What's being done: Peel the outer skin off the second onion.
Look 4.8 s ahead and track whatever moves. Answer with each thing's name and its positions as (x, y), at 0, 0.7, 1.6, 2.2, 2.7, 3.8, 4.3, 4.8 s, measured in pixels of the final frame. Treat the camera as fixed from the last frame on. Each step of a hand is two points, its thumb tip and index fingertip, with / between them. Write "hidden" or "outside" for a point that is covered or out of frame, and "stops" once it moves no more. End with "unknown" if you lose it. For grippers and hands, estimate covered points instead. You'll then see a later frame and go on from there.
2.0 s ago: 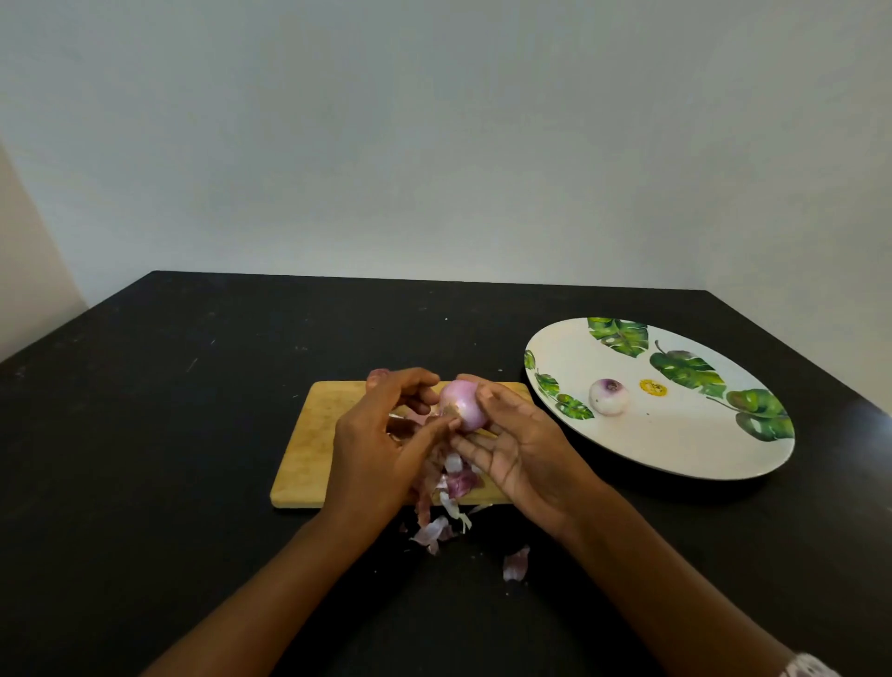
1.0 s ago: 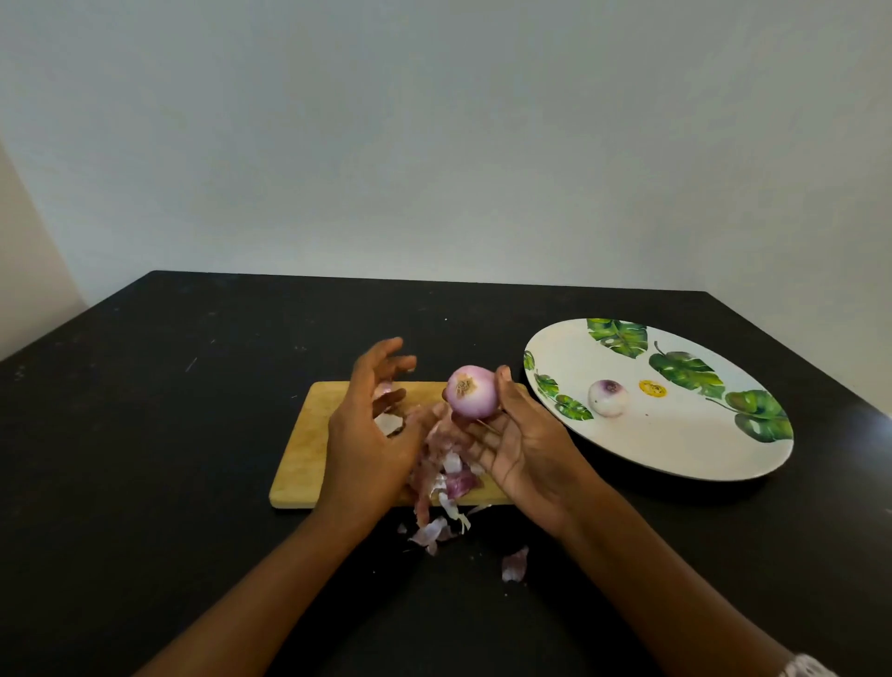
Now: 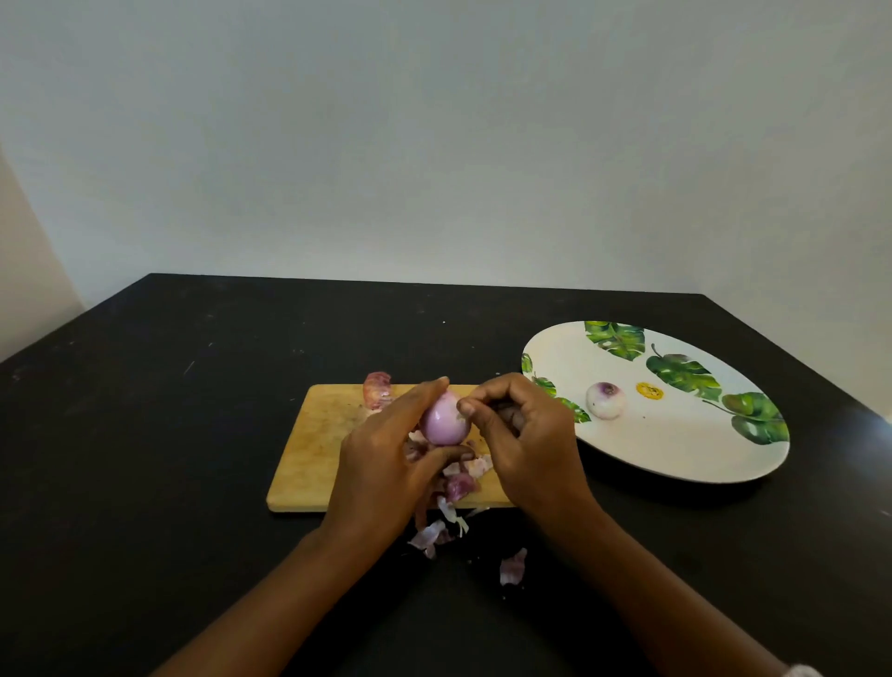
small purple onion: (445, 420) (434, 412) (441, 417) (433, 421) (445, 417) (455, 426) (438, 422) (431, 408)
left hand: (466, 442)/(446, 371) (445, 433)/(434, 368) (450, 441)/(445, 380) (449, 442)/(438, 386) (458, 441)/(445, 374) (472, 449)/(462, 386) (459, 437)/(447, 381) (440, 428)/(432, 361)
right hand: (462, 403)/(465, 400) (462, 405)/(452, 393) (472, 397)/(474, 388) (456, 416)/(458, 404) (474, 405)/(472, 401) (481, 400)/(477, 394) (449, 426)/(454, 413) (448, 424)/(453, 392)

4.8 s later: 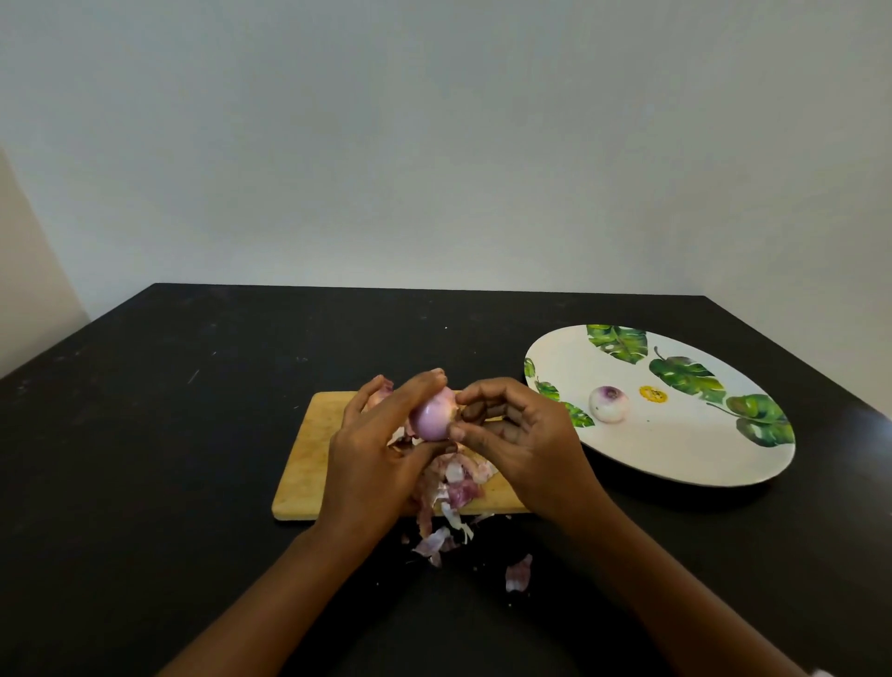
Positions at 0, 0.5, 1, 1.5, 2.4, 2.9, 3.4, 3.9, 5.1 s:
left hand: (443, 434)/(435, 368) (446, 428)/(450, 383) (452, 429)/(448, 382) (453, 435)/(445, 375) (470, 436)/(437, 373) (464, 438)/(441, 379) (456, 434)/(430, 371) (466, 447)/(438, 386) (465, 439)/(431, 374)
right hand: (451, 430)/(457, 399) (456, 424)/(456, 407) (455, 431)/(455, 426) (453, 419)/(455, 406) (462, 412)/(461, 390) (458, 423)/(459, 417) (469, 416)/(478, 415) (471, 415)/(478, 401) (462, 419)/(466, 394)

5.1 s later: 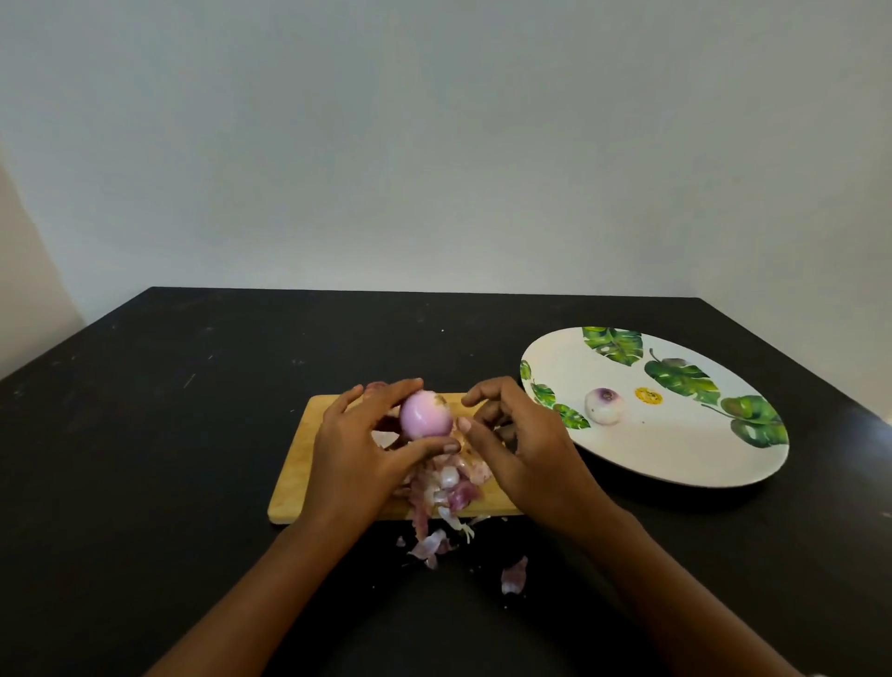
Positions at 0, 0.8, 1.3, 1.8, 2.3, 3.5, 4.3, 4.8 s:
small purple onion: (425, 417) (457, 419) (424, 426) (421, 434) (434, 445) (432, 437) (443, 424) (382, 397)
left hand: (460, 442)/(427, 377) (467, 424)/(461, 371) (477, 448)/(442, 397) (476, 451)/(434, 405) (490, 472)/(454, 421) (458, 432)/(449, 422) (446, 391)/(474, 440) (367, 359)/(421, 417)
right hand: (458, 422)/(461, 397) (477, 383)/(420, 414) (474, 410)/(481, 385) (451, 419)/(474, 363) (457, 426)/(484, 371) (455, 421)/(490, 380) (465, 407)/(491, 378) (481, 399)/(498, 370)

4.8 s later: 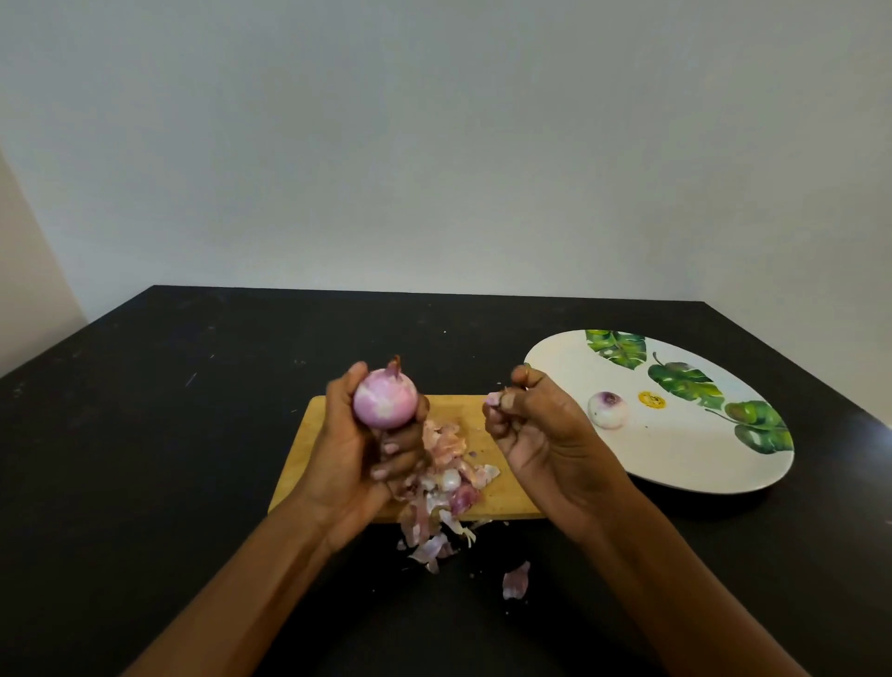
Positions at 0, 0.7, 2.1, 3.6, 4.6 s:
small purple onion: (385, 399) (425, 426) (430, 434) (431, 414) (445, 434)
left hand: (370, 361)/(423, 419) (414, 373)/(464, 448) (431, 392)/(448, 479) (452, 435)/(442, 372) (476, 461)/(460, 403)
right hand: (484, 402)/(502, 373) (454, 415)/(450, 391) (468, 436)/(497, 397) (467, 414)/(473, 386) (467, 443)/(480, 376)

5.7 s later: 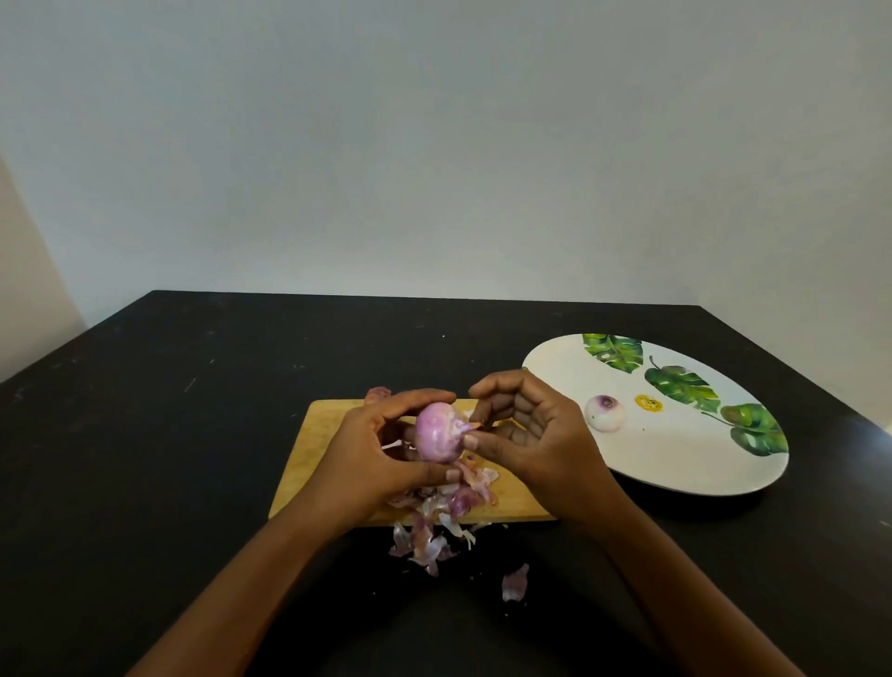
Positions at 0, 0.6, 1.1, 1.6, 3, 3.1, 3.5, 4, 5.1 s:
left hand: (465, 477)/(456, 397) (453, 492)/(458, 417) (459, 485)/(458, 418) (468, 430)/(462, 427) (465, 456)/(452, 384) (465, 460)/(453, 386) (469, 463)/(453, 386) (475, 460)/(457, 416) (456, 448)/(448, 391)
right hand: (460, 441)/(470, 394) (460, 458)/(469, 429) (461, 451)/(473, 428) (472, 425)/(477, 420) (459, 416)/(456, 395) (462, 418)/(461, 400) (470, 425)/(484, 411) (476, 424)/(472, 426) (444, 435)/(447, 410)

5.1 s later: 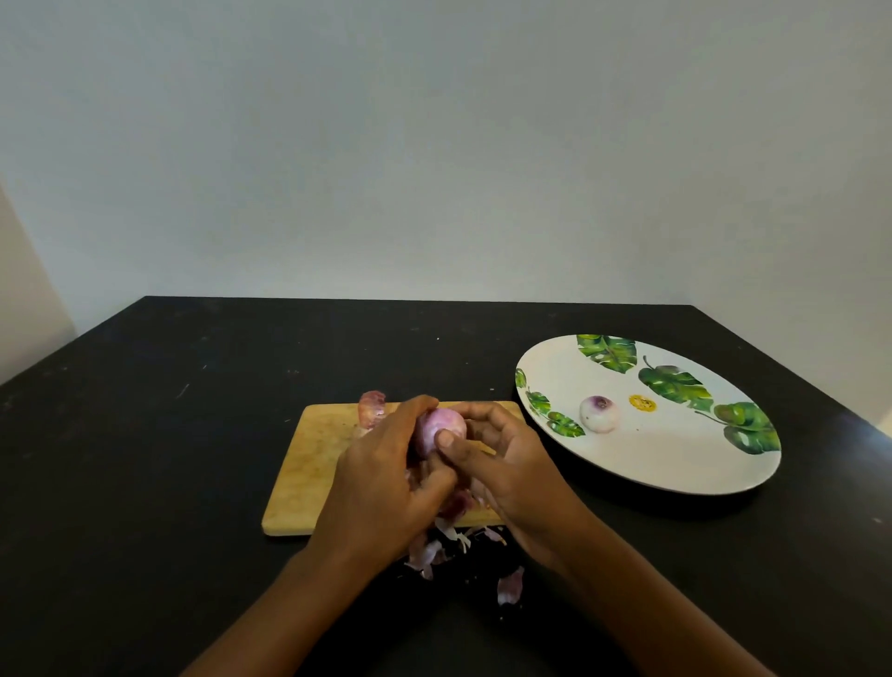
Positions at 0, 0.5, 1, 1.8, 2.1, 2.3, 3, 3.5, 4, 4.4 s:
small purple onion: (440, 433) (445, 433) (434, 431) (458, 423) (455, 428) (450, 433) (454, 441) (456, 432) (458, 440) (458, 432)
left hand: (450, 453)/(441, 396) (440, 421)/(451, 398) (397, 408)/(421, 404) (431, 412)/(377, 328) (438, 420)/(445, 395) (447, 428)/(447, 392) (429, 431)/(440, 417) (446, 427)/(449, 408) (435, 437)/(431, 419) (414, 410)/(400, 424)
right hand: (437, 439)/(440, 415) (451, 424)/(440, 411) (449, 413)/(425, 411) (471, 401)/(446, 403) (468, 406)/(445, 391) (459, 412)/(435, 393) (454, 425)/(439, 403) (463, 413)/(445, 395) (452, 422)/(443, 404) (466, 412)/(448, 399)

